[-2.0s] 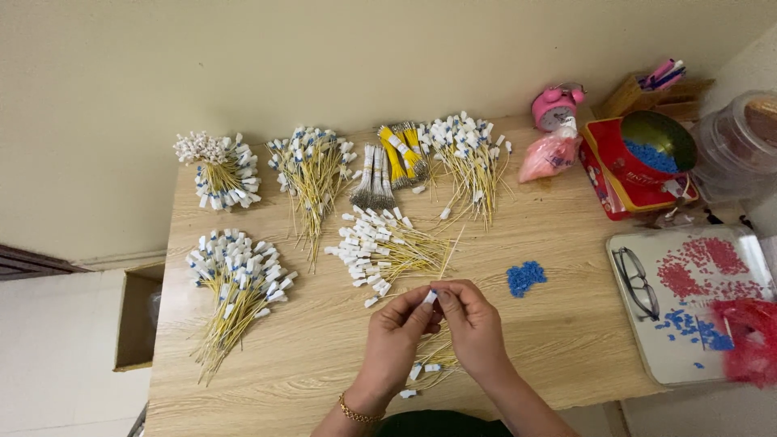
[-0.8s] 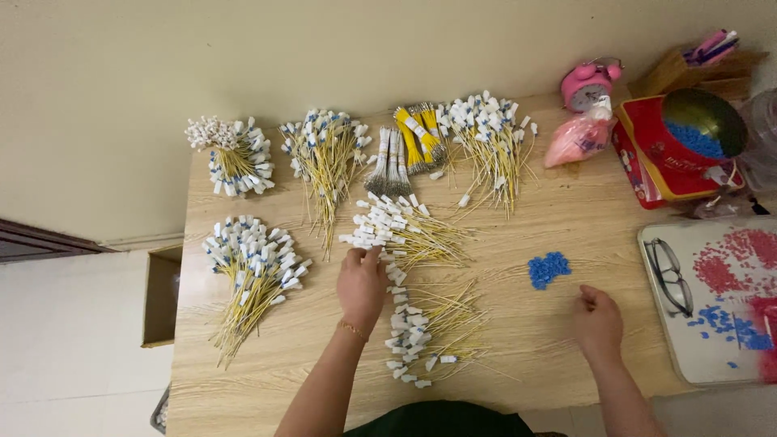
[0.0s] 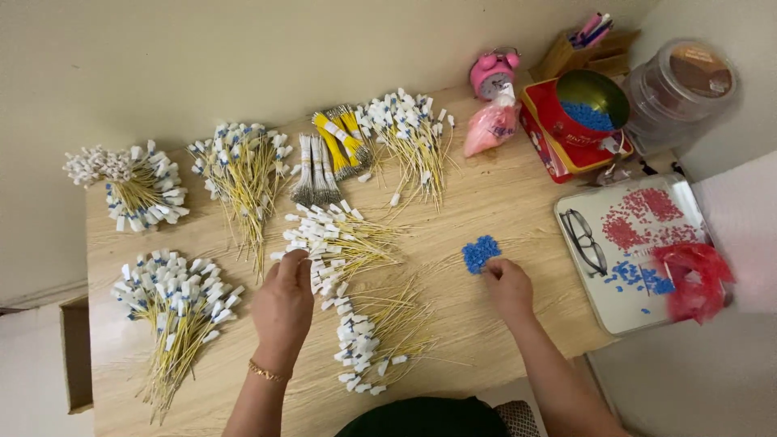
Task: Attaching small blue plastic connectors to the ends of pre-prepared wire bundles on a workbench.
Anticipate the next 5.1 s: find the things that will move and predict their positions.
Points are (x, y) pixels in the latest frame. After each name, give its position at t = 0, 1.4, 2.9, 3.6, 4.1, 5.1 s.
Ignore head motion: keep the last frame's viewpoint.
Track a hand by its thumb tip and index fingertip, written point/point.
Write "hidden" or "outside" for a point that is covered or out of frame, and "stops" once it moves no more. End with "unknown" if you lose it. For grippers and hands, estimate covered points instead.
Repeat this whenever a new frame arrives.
yellow wire with white plug: (323, 256) (388, 264) hidden hidden hidden hidden
yellow wire with white plug: hidden hidden hidden hidden (331, 248) (397, 263)
left hand: (309, 263)/(307, 255) (383, 312)/(386, 298) (329, 310)/(327, 301) (317, 280)/(311, 268) (314, 258)/(322, 248) (384, 310)/(390, 300)
right hand: (483, 277)/(487, 271) (391, 303)/(385, 295) (487, 293)/(486, 281) (473, 275)/(480, 269) (474, 269)/(477, 270) (393, 298)/(386, 289)

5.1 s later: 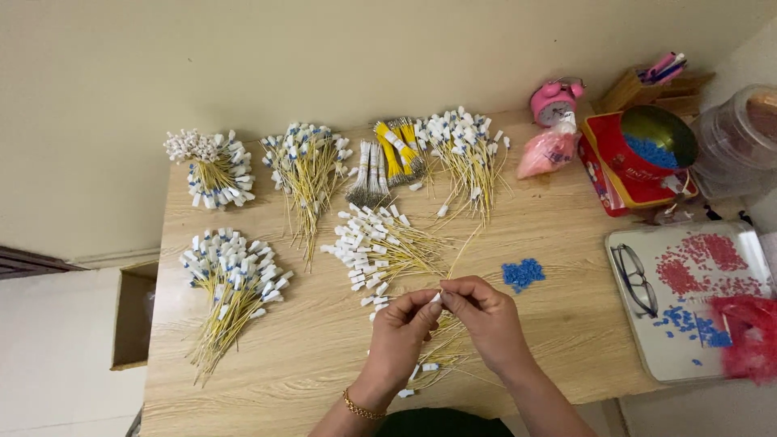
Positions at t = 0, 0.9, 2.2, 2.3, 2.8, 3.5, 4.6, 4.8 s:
yellow wire with white plug: hidden hidden hidden hidden hidden (447, 247) (446, 298) (455, 290)
left hand: (438, 308)/(443, 300) (430, 307)/(432, 300) (382, 285)/(378, 286) (379, 287)/(375, 285) (364, 240)/(359, 238) (431, 290)/(431, 276) (427, 317)/(432, 310) (433, 313)/(440, 309)
right hand: (447, 298)/(441, 289) (435, 322)/(429, 295) (503, 296)/(505, 291) (496, 291)/(499, 284) (488, 293)/(483, 285) (437, 280)/(432, 268) (433, 329)/(425, 305) (439, 329)/(432, 300)

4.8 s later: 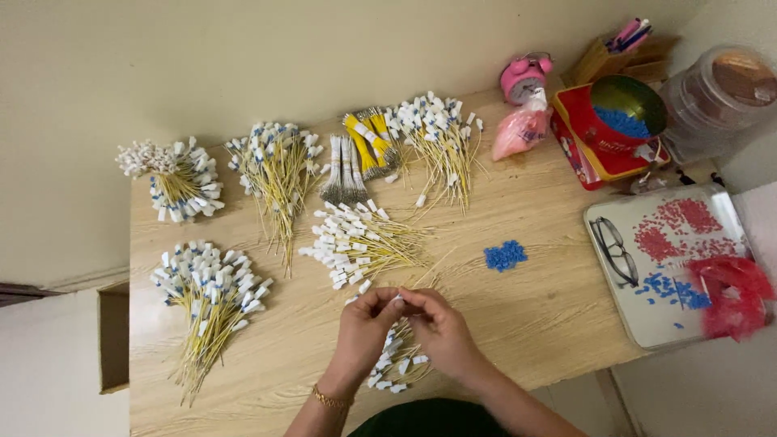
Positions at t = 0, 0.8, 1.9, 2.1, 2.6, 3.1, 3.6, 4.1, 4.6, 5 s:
yellow wire with white plug: hidden hidden (380, 248) (398, 239) (403, 244) (411, 255) (414, 251) (397, 259) (401, 283) (382, 308)
left hand: (400, 305)/(408, 300) (364, 307)/(363, 300) (364, 265)/(368, 262) (375, 273)/(374, 254) (391, 288)/(396, 278) (396, 292)/(401, 282) (399, 292)/(402, 281) (394, 291)/(400, 279) (386, 300)/(393, 291) (368, 318)/(367, 306)
right hand: (409, 321)/(398, 293) (489, 268)/(491, 269) (420, 277)/(414, 268) (413, 275)/(408, 265) (409, 284)/(403, 270) (403, 289)/(395, 275) (414, 277)/(406, 264) (402, 289)/(393, 273) (398, 317)/(388, 291) (482, 262)/(486, 263)

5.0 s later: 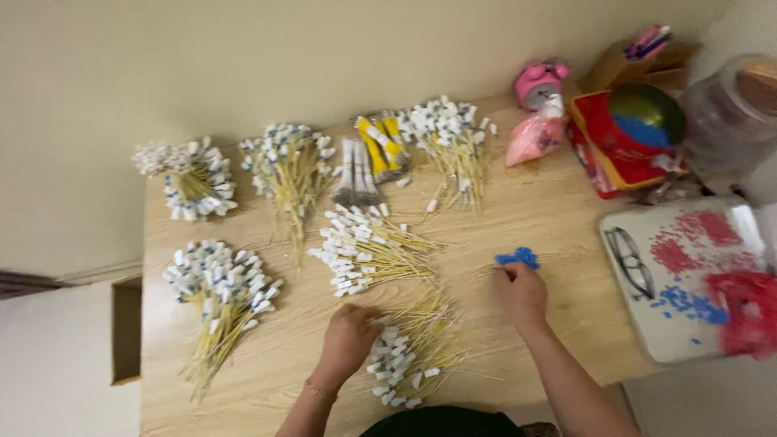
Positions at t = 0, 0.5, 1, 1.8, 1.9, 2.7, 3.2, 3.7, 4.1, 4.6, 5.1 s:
yellow wire with white plug: hidden hidden hidden (394, 232) (392, 251) (413, 273) (408, 282) (382, 321) hidden hidden hidden
left hand: (382, 325)/(381, 313) (364, 237)/(364, 230) (368, 231)/(365, 234) (380, 274)/(379, 251) (387, 292)/(388, 273) (408, 322)/(408, 302) (400, 327)/(402, 309) (377, 333)/(374, 321) (319, 240)/(333, 208) (338, 235)/(340, 228) (348, 230)/(348, 223)
right hand: (498, 272)/(502, 273) (505, 271)/(510, 268) (462, 278)/(461, 268) (411, 273)/(406, 260) (401, 282)/(395, 269) (412, 307)/(402, 294) (404, 326)/(388, 306) (483, 316)/(481, 301) (533, 291)/(533, 283) (524, 288)/(527, 276) (505, 265)/(510, 264)

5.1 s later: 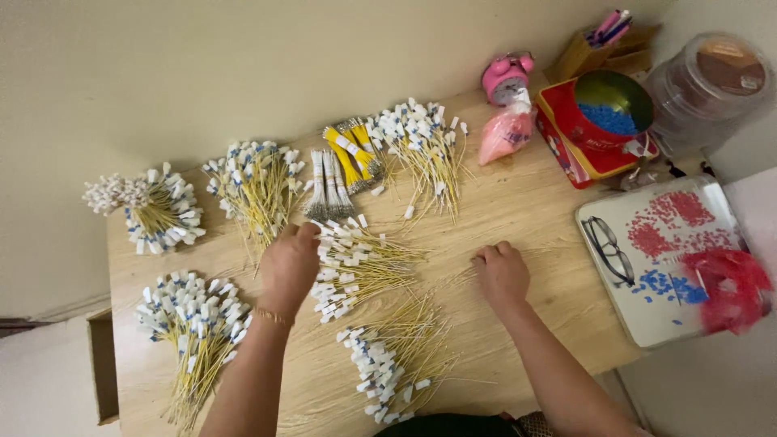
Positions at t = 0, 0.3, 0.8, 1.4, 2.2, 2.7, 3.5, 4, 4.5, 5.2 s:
yellow wire with white plug: (336, 233) (342, 258) (368, 277) (371, 292) (379, 296) (377, 345) hidden hidden hidden hidden
small blue connector: hidden hidden (399, 299) (373, 316) hidden hidden hidden hidden hidden hidden
left hand: (315, 240)/(314, 233) (323, 270)/(321, 255) (352, 321)/(355, 307) (361, 344)/(357, 307) (366, 340)/(366, 324) (350, 368)/(353, 354) (361, 278)/(353, 278) (347, 322)/(343, 321) (345, 332)/(354, 321) (336, 344)/(348, 323)
right hand: (477, 262)/(482, 260) (478, 256)/(481, 255) (405, 302)/(395, 293) (378, 329)/(371, 315) (370, 349)/(356, 330) (469, 275)/(472, 267) (479, 254)/(487, 255) (414, 301)/(412, 293) (368, 327)/(364, 318) (378, 329)/(380, 328)

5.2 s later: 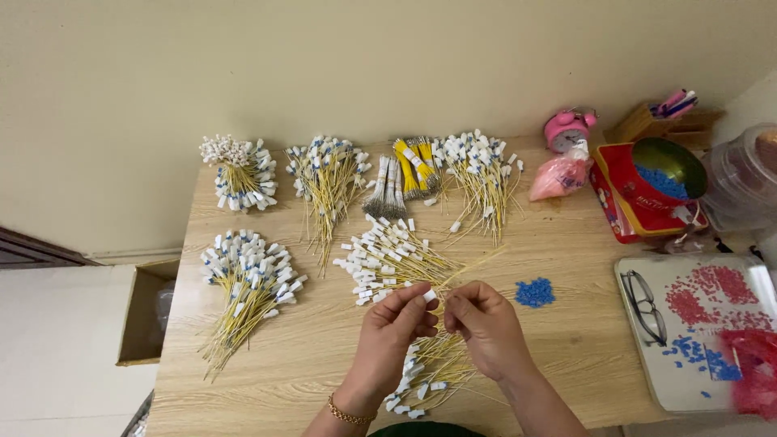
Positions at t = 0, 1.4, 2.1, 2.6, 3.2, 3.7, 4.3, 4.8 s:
yellow wire with white plug: (459, 274) (445, 290) hidden hidden hidden hidden hidden hidden
yellow wire with white plug: hidden hidden hidden hidden (444, 266) (461, 277) (456, 276) (435, 293)
left hand: (420, 303)/(430, 289) (433, 310)/(442, 301) (394, 328)/(397, 317) (417, 298)/(417, 290) (415, 278)/(426, 287) (440, 315)/(453, 301) (436, 312)/(450, 298) (421, 311)/(435, 303)
right hand: (453, 301)/(453, 302) (441, 316)/(437, 298) (523, 286)/(527, 282) (518, 282)/(523, 281) (460, 289)/(455, 280) (453, 305)/(450, 297) (449, 304)/(441, 293) (432, 319)/(424, 299)

